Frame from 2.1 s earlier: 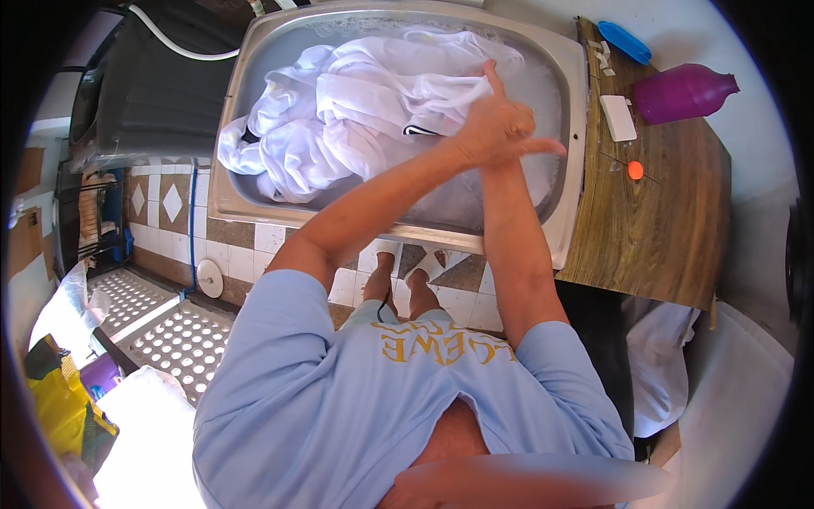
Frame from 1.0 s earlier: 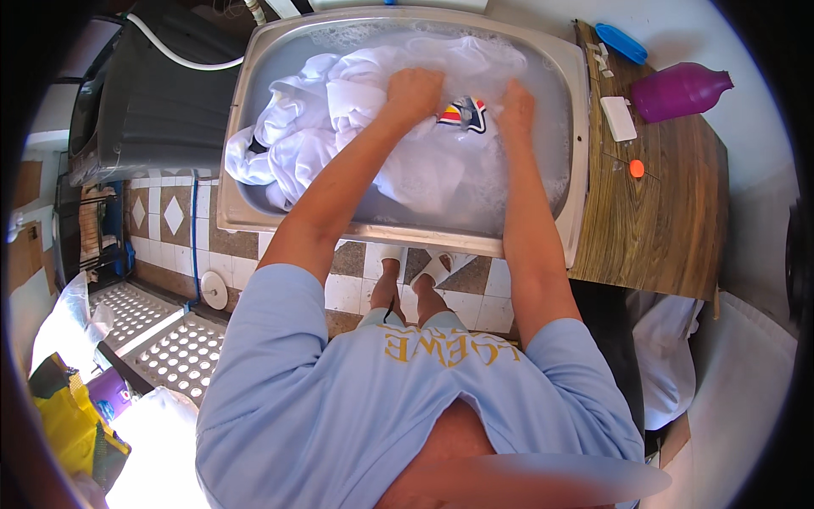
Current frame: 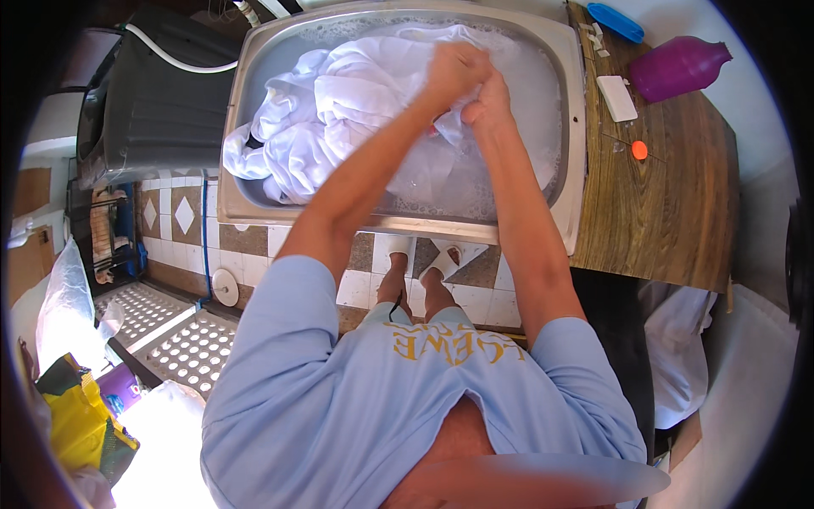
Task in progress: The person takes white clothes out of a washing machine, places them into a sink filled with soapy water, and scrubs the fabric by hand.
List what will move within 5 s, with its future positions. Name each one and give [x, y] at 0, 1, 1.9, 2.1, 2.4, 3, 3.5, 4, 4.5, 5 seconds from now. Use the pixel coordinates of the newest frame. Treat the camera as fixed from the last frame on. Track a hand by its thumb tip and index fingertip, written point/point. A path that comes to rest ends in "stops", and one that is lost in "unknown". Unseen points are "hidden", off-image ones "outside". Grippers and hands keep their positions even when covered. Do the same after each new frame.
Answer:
white Dickies logo tank top: [426, 127] [424, 108] [411, 97] [420, 101] [447, 115] [418, 101] [427, 97] [414, 84] [416, 100] [443, 126]
left hand: [489, 57]/[478, 66] [519, 74]/[500, 83] [395, 9]/[398, 31] [417, 52]/[408, 59] [452, 83]/[442, 75] [513, 86]/[490, 93] [443, 10]/[425, 34] [394, 5]/[376, 22] [421, 8]/[427, 19] [450, 86]/[439, 75]
right hand: [485, 50]/[466, 58] [482, 63]/[470, 57] [518, 71]/[516, 78] [521, 66]/[515, 78] [508, 83]/[509, 86] [472, 67]/[462, 62] [528, 35]/[517, 41] [546, 19]/[537, 26] [493, 52]/[492, 54] [493, 95]/[506, 89]

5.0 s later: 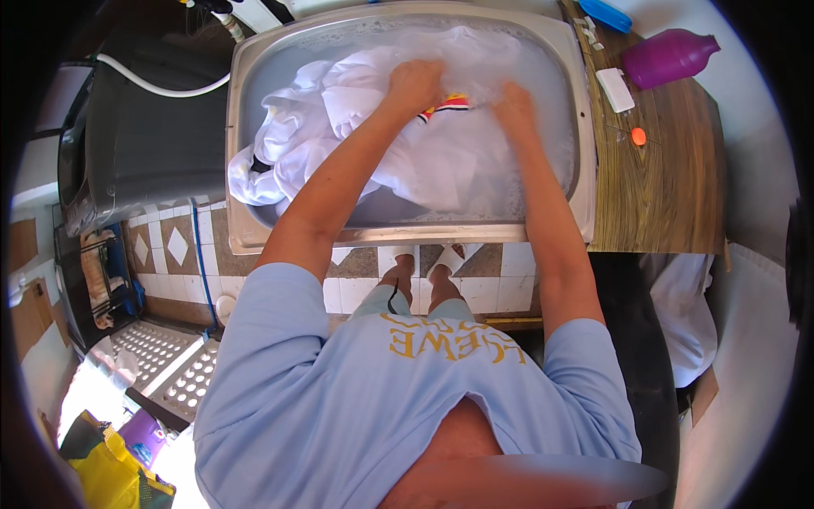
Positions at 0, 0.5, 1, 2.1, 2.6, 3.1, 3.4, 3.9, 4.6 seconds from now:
white Dickies logo tank top: [445, 127] [436, 110] [432, 109] [443, 134] [442, 123] [444, 107] [451, 120] [416, 99] [396, 101]
left hand: [449, 87]/[437, 76] [437, 27]/[437, 45] [424, 23]/[426, 44] [397, 124]/[387, 118] [379, 131]/[373, 110] [397, 82]/[393, 72] [481, 67]/[484, 56] outside [396, 12]/[405, 13]
right hand: [490, 91]/[502, 84] [509, 58]/[505, 60] [524, 69]/[519, 71] [508, 114]/[516, 104] [576, 22]/[562, 23] [560, 19]/[565, 23] outside/[558, 1] [542, 11]/[516, 18] outside

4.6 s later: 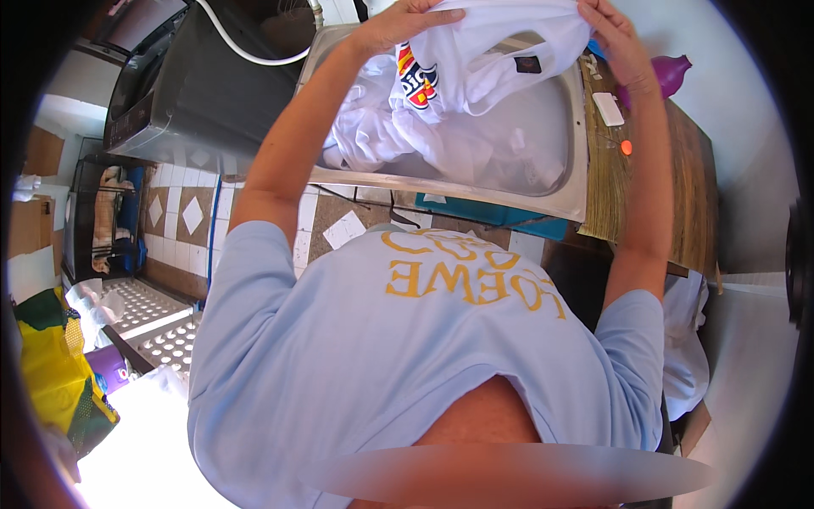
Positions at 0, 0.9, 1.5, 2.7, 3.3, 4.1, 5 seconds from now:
white Dickies logo tank top: [448, 79] [476, 108] [468, 111] [470, 125] [471, 109] [497, 124] [499, 107]
left hand: [460, 21]/[464, 25] [472, 56]/[486, 69] [539, 82]/[527, 92] [439, 81]/[436, 70] [458, 36]/[470, 30] [507, 54]/[500, 57] [542, 31]/[543, 36]
right hand: [577, 14]/[573, 24] [534, 77]/[518, 75] [530, 77]/[513, 77] [613, 139]/[618, 134] [496, 73]/[494, 73] [562, 84]/[553, 90] [560, 58]/[557, 55]

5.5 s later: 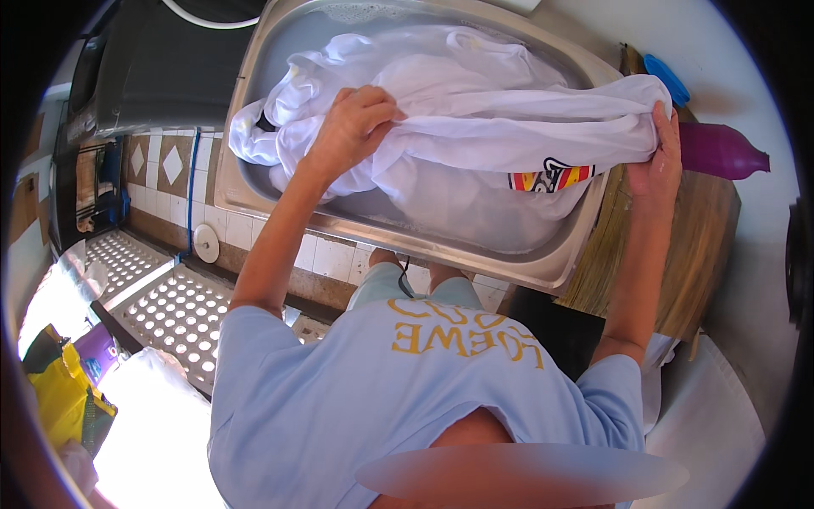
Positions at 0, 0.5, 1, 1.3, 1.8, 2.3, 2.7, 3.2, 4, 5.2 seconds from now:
white Dickies logo tank top: [502, 146] [504, 160] [497, 138] [464, 135] [448, 139] [444, 132] [456, 138] [495, 151] [480, 161] [464, 144]
small pale yellow sticker: hidden hidden [487, 77] [460, 76] [454, 88] hidden hidden hidden hidden [473, 123]
left hand: [389, 123]/[399, 118] [472, 114]/[470, 102] [464, 49]/[487, 63] [443, 60]/[467, 69] [452, 79]/[467, 58] [416, 81]/[453, 57] [456, 81]/[486, 59] [443, 165]/[439, 151] [517, 102]/[537, 104] [457, 121]/[469, 103]
right hand: [657, 105]/[653, 94] [675, 107]/[668, 93] [677, 90]/[670, 83] [546, 91]/[560, 73] [470, 98]/[470, 80] [440, 133]/[450, 126] [496, 121]/[492, 114] [553, 188]/[548, 167] [552, 197]/[555, 165] [516, 97]/[504, 87]

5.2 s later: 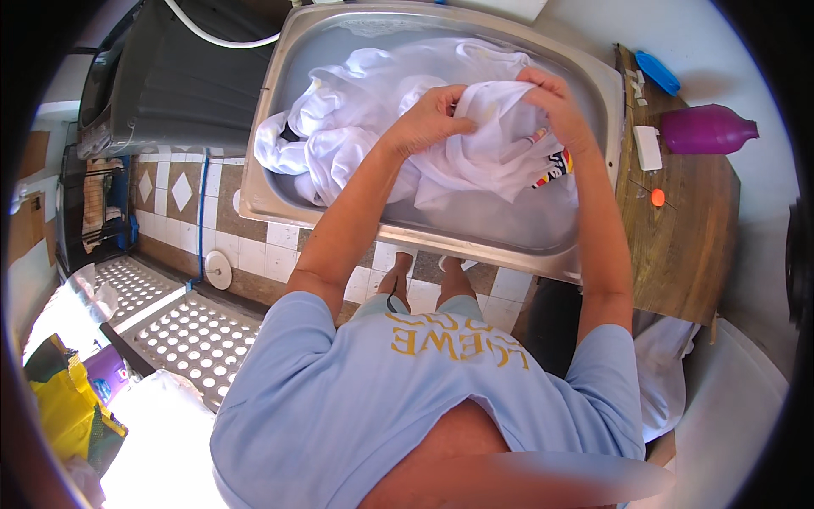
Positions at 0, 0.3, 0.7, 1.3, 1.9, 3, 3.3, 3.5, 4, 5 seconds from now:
white Dickies logo tank top: [483, 146] [511, 141] [523, 125] [506, 121] [481, 127] [478, 126] [477, 131] [477, 129] [475, 123] [466, 128]
small pale yellow sticker: [490, 126] [515, 101] [527, 62] [522, 80] [488, 88] [491, 84] [489, 81] [488, 81] [487, 79] [465, 79]
left hand: [476, 125]/[484, 107] [471, 70]/[483, 69] [494, 6]/[503, 10] [485, 24]/[499, 34] [442, 50]/[457, 56] [441, 40]/[451, 47] [463, 56]/[468, 58] [467, 66]/[471, 62] [436, 45]/[453, 48] [440, 43]/[457, 45]
right hand: [526, 99]/[515, 91] [594, 96]/[572, 78] [623, 96]/[607, 82] [578, 73]/[574, 57] [535, 67]/[524, 50] [539, 67]/[526, 43] [529, 61]/[525, 42] [529, 61]/[525, 39] [538, 52]/[526, 36] [480, 88]/[482, 75]

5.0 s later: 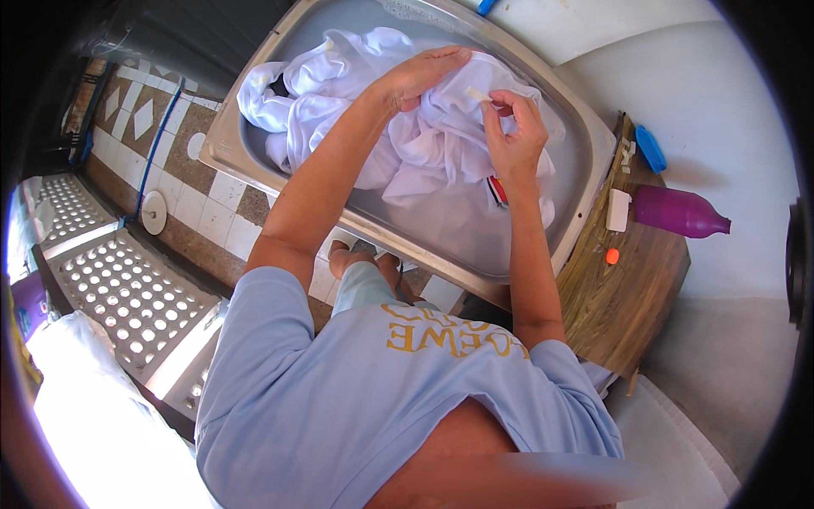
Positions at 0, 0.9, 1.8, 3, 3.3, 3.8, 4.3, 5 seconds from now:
white Dickies logo tank top: [458, 140] [476, 137] [469, 135] [537, 143] [492, 145] [484, 148] [451, 152] [471, 142]
small pale yellow sticker: [478, 94] [629, 141] hidden hidden hidden hidden hidden hidden
left hand: [469, 52]/[482, 60] [459, 48]/[472, 54] [469, 51]/[481, 58] [532, 35]/[538, 50] [500, 90]/[490, 76] [500, 101]/[494, 106] [542, 122]/[525, 119] [532, 113]/[535, 114]
right hand: [489, 107]/[496, 96] [634, 148]/[633, 148] [588, 97]/[589, 83] [657, 147]/[653, 140] [559, 133]/[561, 137] [562, 140]/[552, 127] [532, 114]/[516, 100] [548, 123]/[529, 107]

